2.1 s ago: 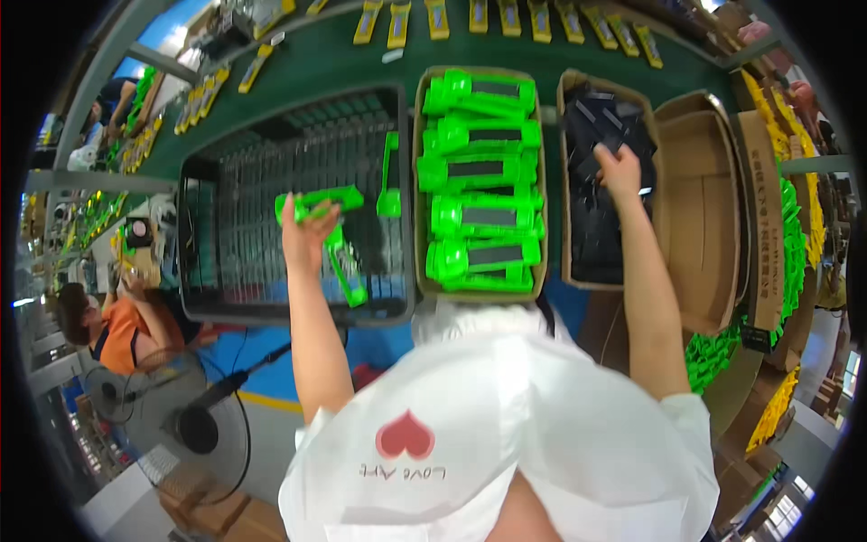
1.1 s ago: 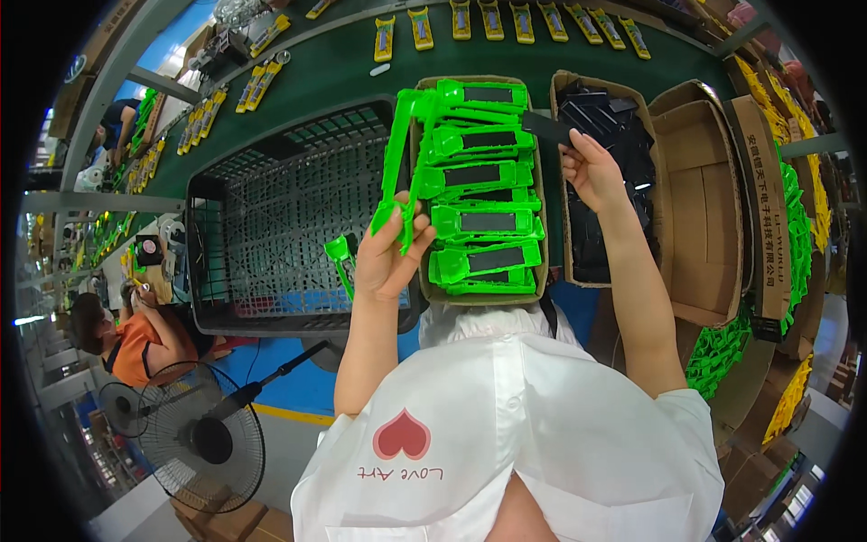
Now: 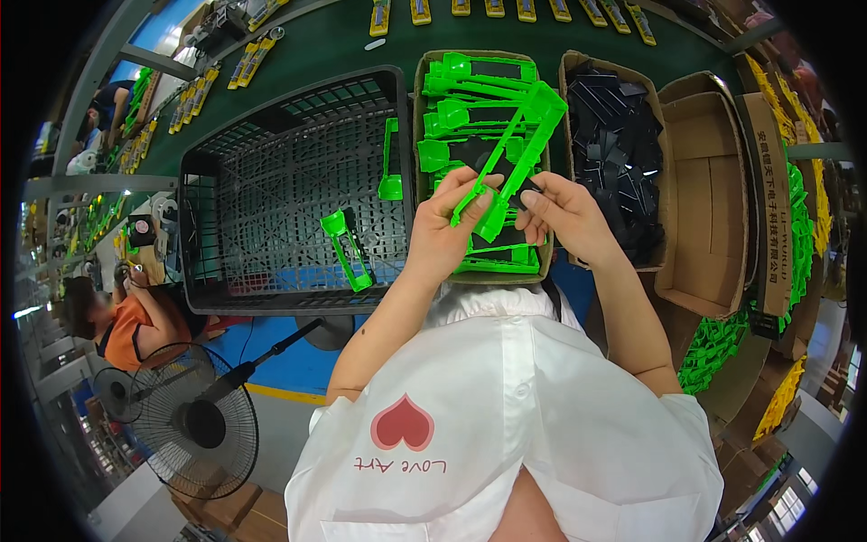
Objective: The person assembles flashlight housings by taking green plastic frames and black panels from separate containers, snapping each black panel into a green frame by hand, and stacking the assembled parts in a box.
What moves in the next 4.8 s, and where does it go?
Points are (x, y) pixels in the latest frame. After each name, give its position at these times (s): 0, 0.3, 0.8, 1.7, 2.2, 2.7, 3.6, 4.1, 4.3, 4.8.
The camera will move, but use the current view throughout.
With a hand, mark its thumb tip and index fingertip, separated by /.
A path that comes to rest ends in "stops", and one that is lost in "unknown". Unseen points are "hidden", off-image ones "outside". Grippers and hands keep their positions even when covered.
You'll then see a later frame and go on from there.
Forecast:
green plastic frame: (512, 156) (509, 147) (468, 157) (488, 225) (482, 224) (487, 206) (484, 212) (486, 211) stops
black rectangular panel: (522, 180) (511, 183) (557, 181) (508, 224) (502, 222) (502, 207) (499, 211) (500, 209) stops
left hand: (485, 197)/(494, 181) (483, 194)/(487, 167) (438, 183)/(442, 165) (464, 223)/(471, 216) (458, 225)/(466, 218) (452, 210)/(459, 202) (455, 213)/(460, 207) (463, 219)/(470, 210) stops
right hand: (526, 195)/(516, 198) (528, 201)/(523, 203) (580, 192)/(582, 203) (534, 223)/(542, 222) (521, 223)/(534, 223) (521, 206)/(546, 213) (520, 208)/(543, 221) (521, 205)/(545, 210) (521, 202)/(545, 209) (524, 198)/(550, 203)

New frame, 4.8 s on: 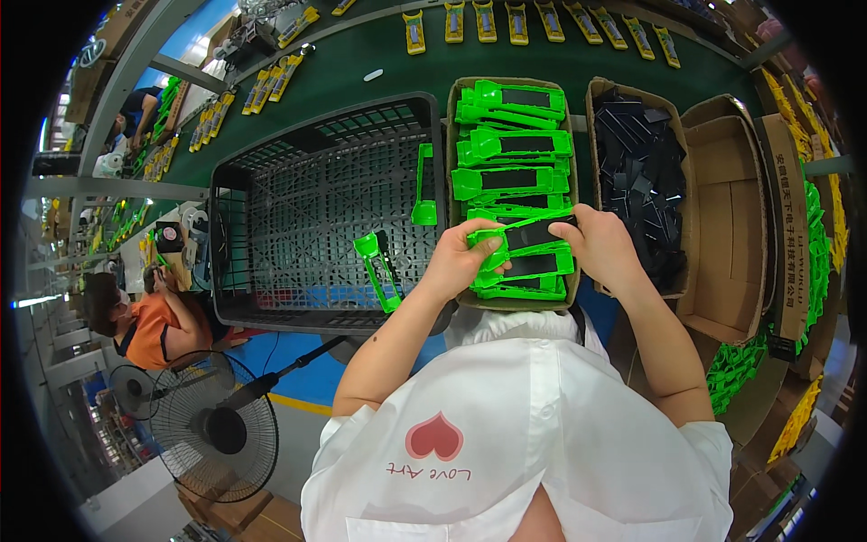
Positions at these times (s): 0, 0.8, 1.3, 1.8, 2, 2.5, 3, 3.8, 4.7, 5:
green plastic frame: (522, 234) (523, 231) (523, 231) (524, 234) (526, 235) (539, 242) (561, 244) (521, 189) stops
black rectangular panel: (535, 233) (535, 229) (535, 231) (536, 232) (533, 234) (544, 242) (575, 243) (532, 189) stops
green plastic frame: (424, 186) (424, 186) (424, 186) (424, 186) (424, 186) (424, 186) (424, 186) (424, 186) (379, 200) (365, 175)
left hand: (499, 239)/(503, 230) (503, 234)/(507, 222) (502, 233)/(506, 222) (503, 234)/(508, 225) (496, 236)/(502, 229) (518, 245)/(507, 234) (568, 247)/(545, 246) (470, 194)/(458, 166) (373, 227)/(372, 229) (365, 211)/(374, 209)
right hand: (553, 226)/(577, 231) (551, 223)/(577, 231) (553, 225)/(577, 228) (552, 231)/(579, 232) (559, 229)/(581, 223) (562, 240)/(573, 234) (565, 274)/(586, 228) (624, 236)/(630, 236) (646, 155)/(665, 153) (657, 163)/(673, 163)

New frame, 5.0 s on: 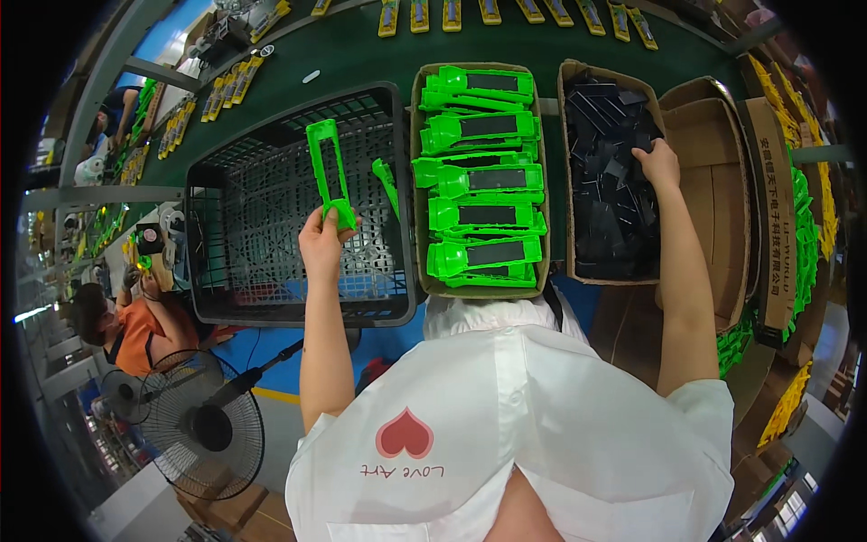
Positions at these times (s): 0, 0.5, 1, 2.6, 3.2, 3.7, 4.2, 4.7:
green plastic frame: (329, 171) (443, 145) (505, 173) (477, 174) (518, 196) (495, 232) stops
black rectangular panel: hidden (543, 161) (516, 201) (512, 190) (526, 217) (515, 232) stops
left hand: (331, 207)/(340, 204) (433, 194)/(459, 190) (474, 208)/(485, 201) (463, 207)/(478, 202) (470, 217)/(483, 210) (462, 231)/(471, 221) (464, 234)/(471, 228) (474, 240)/(481, 230)
right hand: (634, 148)/(651, 147) (558, 163)/(550, 155) (515, 218)/(511, 199) (519, 193)/(526, 174) (534, 223)/(535, 236) (543, 232)/(558, 251) (540, 235)/(556, 256) (536, 229)/(563, 229)

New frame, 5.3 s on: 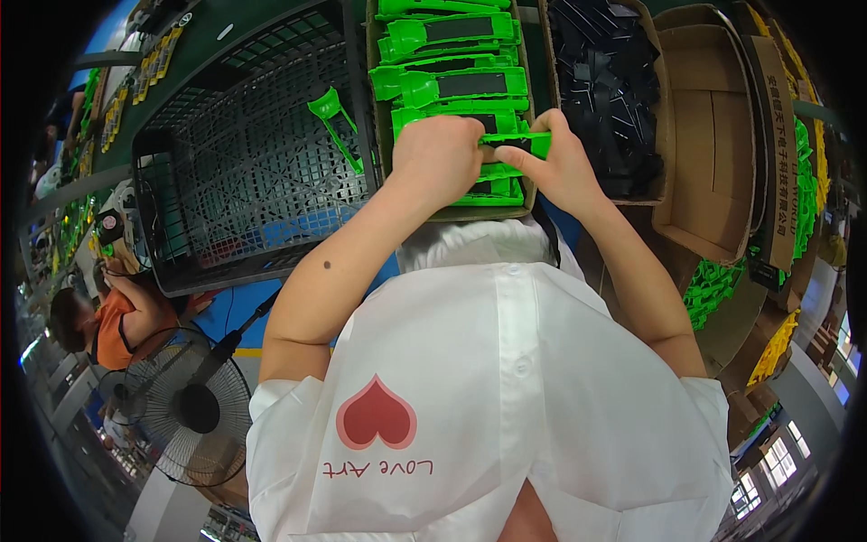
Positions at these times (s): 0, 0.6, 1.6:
green plastic frame: (494, 146) (444, 123) (444, 123)
black rectangular panel: (508, 145) (447, 122) hidden
green plastic frame: (336, 129) (336, 129) (489, 69)
left hand: (484, 154)/(462, 153) (319, 119)/(299, 103) (451, 117)/(471, 108)
right hand: (500, 153)/(533, 132) (607, 142)/(615, 140) (513, 103)/(510, 99)

